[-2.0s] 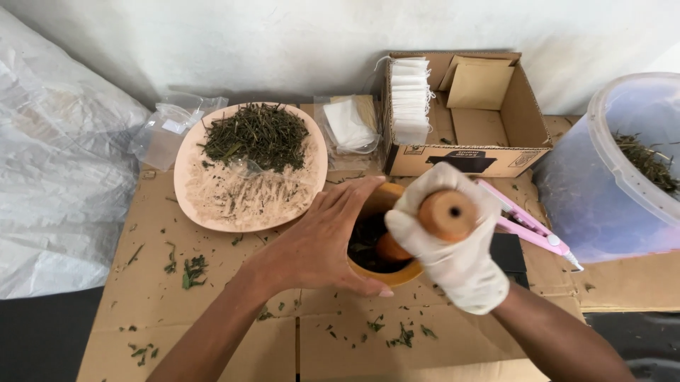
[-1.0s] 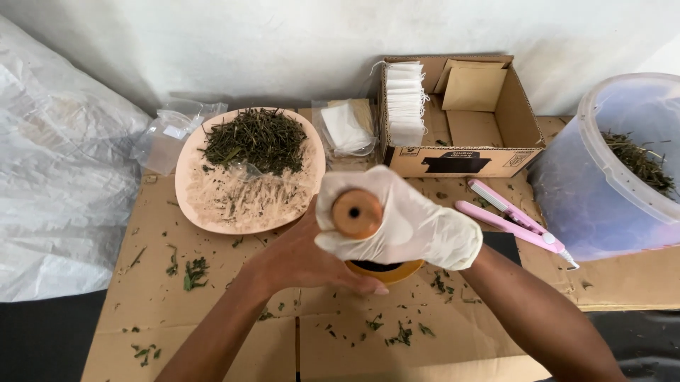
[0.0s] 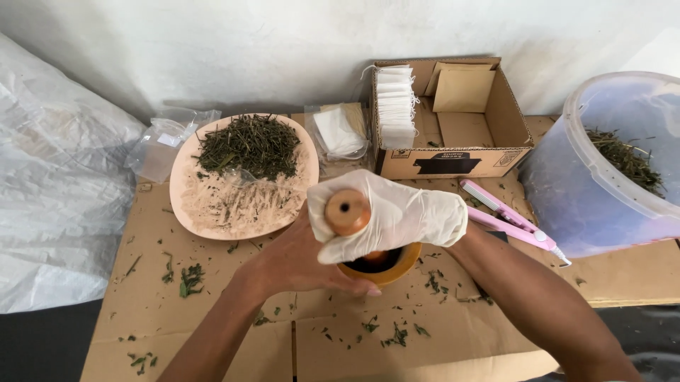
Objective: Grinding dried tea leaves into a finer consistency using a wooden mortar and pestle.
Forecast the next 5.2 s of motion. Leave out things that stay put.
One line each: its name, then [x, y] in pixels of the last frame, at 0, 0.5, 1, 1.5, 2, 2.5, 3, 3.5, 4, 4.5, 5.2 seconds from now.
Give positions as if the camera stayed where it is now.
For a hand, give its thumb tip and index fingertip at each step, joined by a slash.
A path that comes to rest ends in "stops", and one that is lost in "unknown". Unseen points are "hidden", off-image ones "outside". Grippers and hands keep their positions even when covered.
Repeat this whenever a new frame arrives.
wooden pestle: [357, 225] [340, 243] [373, 231] [361, 236] [374, 207] [380, 233] [375, 203] [415, 225] [382, 195] [421, 222] [382, 211]
left hand: [376, 294]/[381, 214] [375, 294]/[381, 222] [379, 297]/[369, 187] [361, 294]/[355, 185] [379, 294]/[364, 193] [378, 299]/[374, 191] [381, 299]/[366, 193] [382, 296]/[368, 183] [382, 297]/[364, 183] stops
right hand: [317, 262]/[334, 236] [337, 263]/[342, 233] [342, 287]/[335, 246] [381, 289]/[302, 256] [350, 189]/[365, 192] [343, 246]/[355, 256] [340, 199]/[342, 212] [415, 216]/[401, 223] [384, 148]/[382, 160] [413, 208]/[404, 221] [401, 145]/[405, 183]

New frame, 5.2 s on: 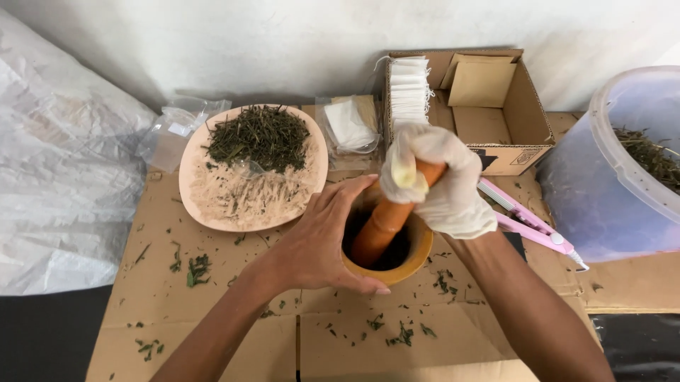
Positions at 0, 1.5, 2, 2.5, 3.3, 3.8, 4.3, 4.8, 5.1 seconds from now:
wooden pestle: [394, 208] [419, 196] [392, 203] [421, 200] [385, 205] [345, 232] [393, 208] [401, 193] [395, 200]
left hand: [388, 294]/[375, 179] [372, 293]/[374, 178] [374, 295]/[372, 181] [374, 294]/[374, 181] [378, 290]/[377, 180] [370, 285]/[380, 221] [375, 290]/[373, 185] stops
right hand: [417, 138]/[420, 179] [401, 171]/[392, 189] [408, 150]/[412, 172] [403, 196]/[408, 216] [383, 170]/[393, 195] [312, 261]/[336, 273] [361, 202]/[361, 226] [442, 117]/[436, 138] [408, 124]/[413, 158]

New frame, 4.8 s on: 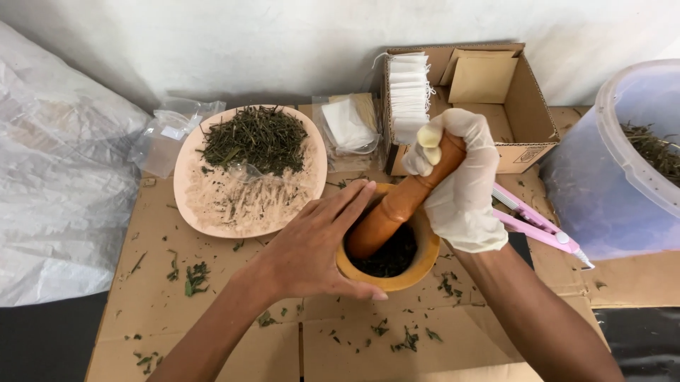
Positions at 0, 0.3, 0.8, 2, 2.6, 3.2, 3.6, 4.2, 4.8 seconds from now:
wooden pestle: [405, 197] [399, 205] [376, 228] [445, 229] [411, 204] [413, 197] [401, 207] [397, 193] [406, 209]
left hand: [383, 300]/[372, 185] [382, 299]/[372, 183] [383, 299]/[378, 220] [385, 298]/[373, 184] stops
right hand: [445, 117]/[440, 139] [411, 126]/[417, 161] [336, 253]/[368, 260] [482, 207]/[474, 222] [450, 137]/[448, 157] [419, 156]/[417, 174] [427, 131]/[437, 165] [397, 158]/[399, 185] [416, 158]/[431, 186]

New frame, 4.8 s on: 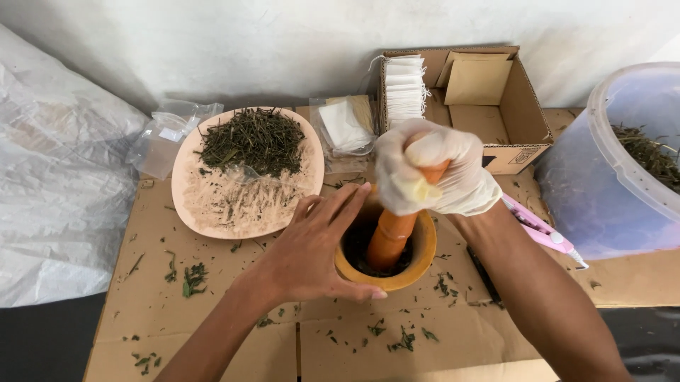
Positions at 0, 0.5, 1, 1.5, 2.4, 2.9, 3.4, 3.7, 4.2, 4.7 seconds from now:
wooden pestle: [402, 210] [413, 217] [393, 206] [388, 210] [395, 220] [402, 227] [379, 221] [371, 230] [374, 213] [417, 233]
left hand: [383, 297]/[366, 185] [382, 297]/[368, 186] [381, 298]/[367, 189] [383, 295]/[376, 201] [381, 299]/[367, 187] [380, 298]/[368, 187] [382, 301]/[371, 192] [381, 299]/[376, 218] [379, 296]/[372, 195] [381, 296]/[368, 189]
right hand: [412, 161]/[426, 188] [416, 205]/[425, 234] [369, 200]/[368, 218] [350, 194]/[365, 215] [398, 192]/[393, 215] [373, 218]/[376, 246] [342, 218]/[345, 236] [333, 227]/[351, 249] [354, 207]/[355, 219] [391, 221]/[411, 246]

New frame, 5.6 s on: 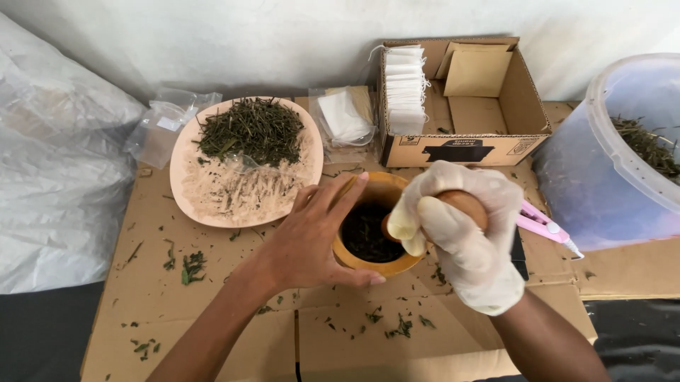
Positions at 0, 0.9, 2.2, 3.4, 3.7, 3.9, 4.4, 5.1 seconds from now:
wooden pestle: [432, 219] [409, 198] [390, 190] [385, 198] [381, 203] [392, 201] [427, 216] [405, 201]
right hand: [418, 198]/[409, 223] [398, 161]/[399, 181] [382, 144]/[371, 176] [355, 135]/[354, 165] [365, 145]/[363, 187] [388, 158]/[374, 190] [427, 199]/[416, 215] [404, 160]/[378, 192]

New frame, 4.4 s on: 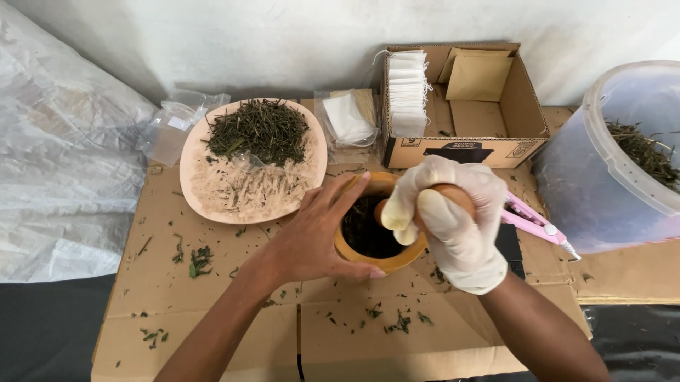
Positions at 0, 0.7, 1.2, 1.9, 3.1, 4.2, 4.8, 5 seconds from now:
wooden pestle: [423, 209] [403, 195] [400, 186] [416, 192] [389, 206] [386, 200] [426, 219] [409, 194]
left hand: [380, 274]/[368, 175] [382, 274]/[371, 172] [380, 274]/[365, 173] [370, 275]/[393, 167] [379, 276]/[374, 173] stops
right hand: [423, 193]/[414, 209] [403, 157]/[379, 187] [399, 145]/[375, 177] [403, 149]/[390, 184] [378, 163]/[375, 197] [365, 157]/[374, 164] [388, 204]/[407, 216] [388, 165]/[394, 174]

